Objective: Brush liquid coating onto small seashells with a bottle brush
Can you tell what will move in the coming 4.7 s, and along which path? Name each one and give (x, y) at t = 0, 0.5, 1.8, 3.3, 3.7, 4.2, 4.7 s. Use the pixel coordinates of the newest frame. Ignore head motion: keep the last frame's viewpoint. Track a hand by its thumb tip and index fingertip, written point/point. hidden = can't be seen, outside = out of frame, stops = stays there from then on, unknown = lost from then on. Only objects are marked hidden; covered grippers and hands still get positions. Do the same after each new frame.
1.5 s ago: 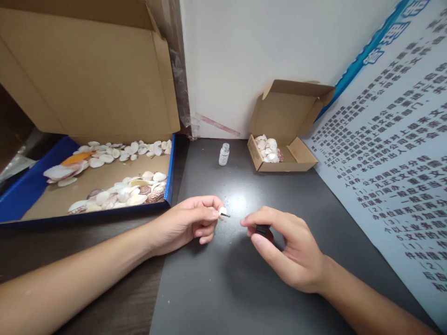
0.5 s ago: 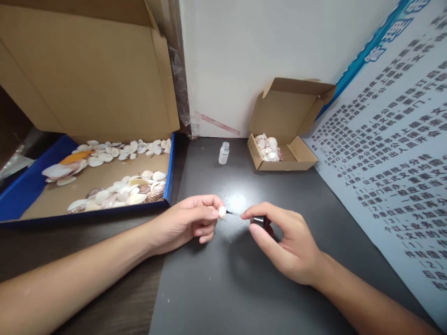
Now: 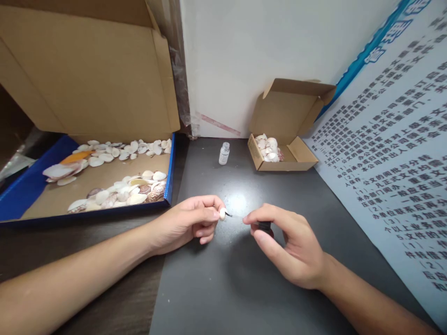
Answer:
bottle brush with black cap: (262, 226) (262, 217) (261, 223) (262, 231) (266, 229) (260, 219) (263, 216)
right hand: (256, 231)/(246, 227) (258, 225)/(249, 222) (258, 227)/(249, 225) (257, 235)/(247, 233) (258, 234)/(250, 231) (256, 226)/(246, 224) (260, 222)/(251, 220)

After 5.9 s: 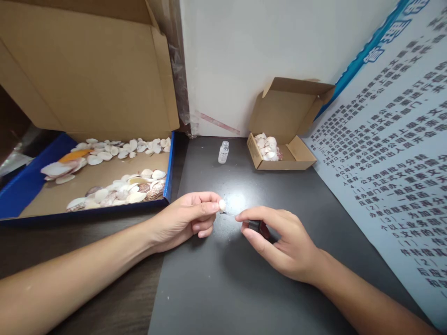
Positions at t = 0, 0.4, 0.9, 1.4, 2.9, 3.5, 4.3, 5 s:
small white seashell: (222, 205) (222, 206) (223, 206) (223, 207) (221, 210) stops
left hand: (223, 205)/(222, 211) (223, 206)/(222, 211) (224, 208)/(223, 211) (225, 208)/(225, 213) (226, 214)/(220, 214) (226, 213)/(220, 214) (227, 218)/(219, 219) (222, 218)/(217, 218)
right hand: (246, 231)/(239, 225) (248, 229)/(241, 223) (250, 230)/(242, 221) (250, 223)/(243, 217) (249, 225)/(239, 219) (250, 229)/(243, 221) (252, 226)/(244, 220) (251, 230)/(243, 224)

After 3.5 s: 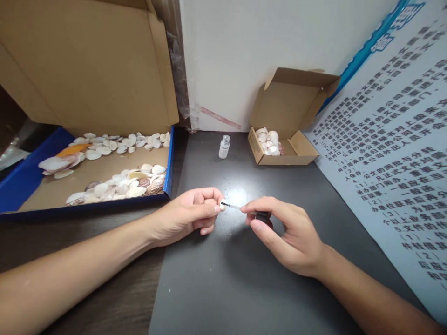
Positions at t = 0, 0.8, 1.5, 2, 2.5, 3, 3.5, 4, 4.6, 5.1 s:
right hand: (252, 223)/(244, 215) (253, 219)/(245, 214) (252, 223)/(244, 217) (252, 224)/(244, 220) (252, 219)/(244, 215) (255, 228)/(245, 225) (255, 222)/(246, 219) (255, 222)/(247, 220) (256, 224)/(247, 222) (253, 220)/(246, 218)

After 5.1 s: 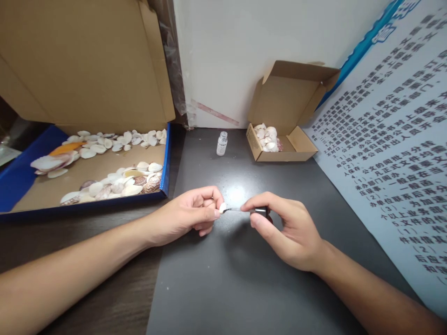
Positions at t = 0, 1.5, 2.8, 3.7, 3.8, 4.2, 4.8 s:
left hand: (228, 212)/(219, 212) (228, 211)/(218, 212) (222, 202)/(218, 204) stops

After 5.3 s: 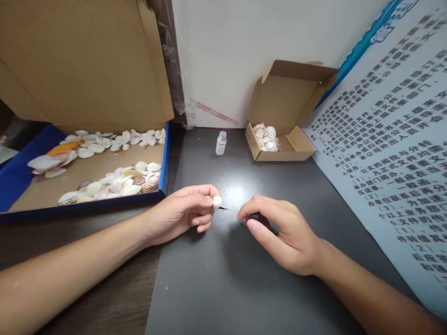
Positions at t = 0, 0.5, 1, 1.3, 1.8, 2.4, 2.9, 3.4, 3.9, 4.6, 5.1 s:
bottle brush with black cap: (254, 218) (254, 224) (252, 216) (255, 227) (251, 224) (251, 225) (251, 228) (254, 221) stops
right hand: (250, 223)/(240, 226) (248, 230)/(240, 231) (246, 221)/(240, 222) (247, 236)/(240, 235) (241, 231)/(238, 230) (243, 233)/(238, 231) (240, 235)/(237, 232) (245, 227)/(242, 226) (246, 225)/(243, 227) (248, 225)/(241, 226) (249, 228)/(243, 230)

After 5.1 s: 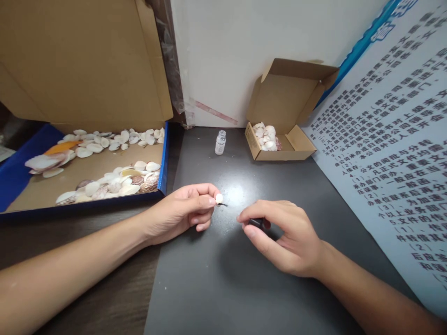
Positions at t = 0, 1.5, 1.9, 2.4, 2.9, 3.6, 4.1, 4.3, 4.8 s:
small white seashell: (219, 198) (219, 204) (220, 206) stops
bottle brush with black cap: (255, 222) (257, 216) (257, 217) (256, 219) (261, 222) (261, 226) (259, 230) (262, 221) (258, 234)
left hand: (222, 200)/(217, 204) (222, 204)/(218, 209) (223, 205)/(217, 209) (225, 207)/(217, 211) stops
right hand: (248, 227)/(242, 230) (251, 220)/(245, 223) (249, 222)/(243, 225) (249, 224)/(243, 227) (252, 224)/(248, 228) (252, 229)/(248, 231) (249, 231)/(247, 236) (251, 224)/(250, 230) (247, 238)/(246, 242)

